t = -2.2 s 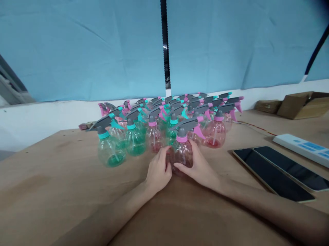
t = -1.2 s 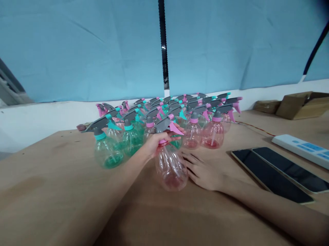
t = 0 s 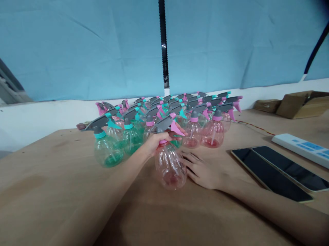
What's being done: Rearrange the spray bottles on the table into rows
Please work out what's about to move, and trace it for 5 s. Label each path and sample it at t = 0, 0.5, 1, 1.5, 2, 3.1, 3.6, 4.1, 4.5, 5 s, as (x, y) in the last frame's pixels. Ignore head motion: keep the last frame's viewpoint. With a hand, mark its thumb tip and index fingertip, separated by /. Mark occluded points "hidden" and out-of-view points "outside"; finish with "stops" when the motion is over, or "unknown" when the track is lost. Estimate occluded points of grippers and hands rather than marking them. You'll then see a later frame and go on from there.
pink spray bottle: (170, 161) (170, 161) (170, 161) (171, 163) (171, 164) (253, 129) (235, 126) stops
left hand: (172, 139)/(181, 132) (173, 139)/(182, 132) (172, 139)/(182, 131) (172, 140)/(179, 137) (176, 141)/(185, 130) (175, 184)/(182, 170) (176, 185)/(183, 170) (179, 183)/(185, 166) (177, 177)/(179, 161) unknown
right hand: (184, 169)/(176, 161) (184, 169)/(175, 161) (184, 169)/(175, 161) (184, 169)/(176, 161) (187, 165)/(177, 157) (238, 136)/(249, 120) (228, 130)/(236, 120) (201, 176)/(193, 154) (183, 177)/(177, 160) (184, 178)/(177, 161)

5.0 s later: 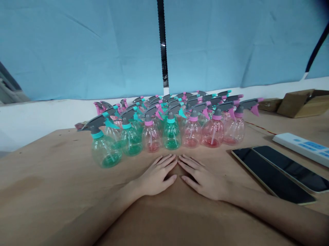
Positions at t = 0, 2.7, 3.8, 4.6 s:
pale green spray bottle: hidden (140, 100) (171, 150) (172, 153)
right hand: (183, 178)/(176, 161) (186, 171)/(182, 156) stops

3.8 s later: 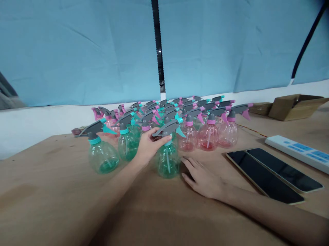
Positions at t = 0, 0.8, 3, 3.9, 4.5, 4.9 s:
pale green spray bottle: (168, 154) (169, 158) (171, 163) hidden (169, 163) (169, 162)
left hand: (171, 137)/(167, 133) (178, 144)/(186, 137) (179, 142)/(187, 135) unknown

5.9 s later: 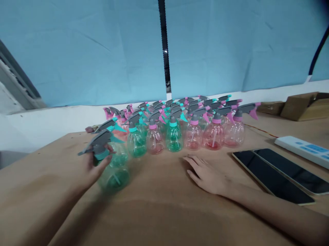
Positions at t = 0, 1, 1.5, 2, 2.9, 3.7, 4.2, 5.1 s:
pale green spray bottle: (111, 169) (113, 148) (115, 146) stops
pale green spray bottle: (117, 144) (121, 135) (121, 132) stops
left hand: (112, 152)/(111, 150) (111, 137)/(110, 136) (113, 135)/(111, 136) (137, 154)/(139, 142) unknown

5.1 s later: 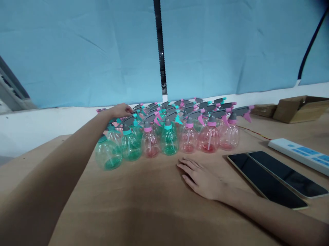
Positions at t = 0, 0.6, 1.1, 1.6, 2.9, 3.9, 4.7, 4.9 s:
deep green spray bottle: (130, 121) (130, 98) (173, 147) (173, 153) hidden (175, 163) stops
left hand: (133, 116)/(133, 115) (132, 76)/(128, 73) (175, 113)/(176, 114) (176, 133)/(177, 126) unknown
right hand: (184, 176)/(177, 166) (184, 176)/(177, 166) (187, 172)/(181, 161) (188, 171)/(183, 161) (189, 173)/(182, 162) stops

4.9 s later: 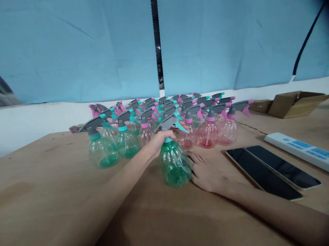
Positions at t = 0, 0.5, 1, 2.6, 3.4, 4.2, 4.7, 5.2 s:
deep green spray bottle: (174, 159) (174, 159) (174, 159) (125, 158) (125, 146) (126, 140) stops
green spray bottle: (127, 139) (127, 139) (127, 139) (127, 139) (131, 130) stops
left hand: (177, 138)/(187, 127) (176, 138)/(185, 128) (176, 137)/(183, 132) (131, 157)/(121, 138) (129, 162)/(131, 146) (148, 169)/(156, 157) (172, 176)/(177, 163) (172, 176)/(177, 162)

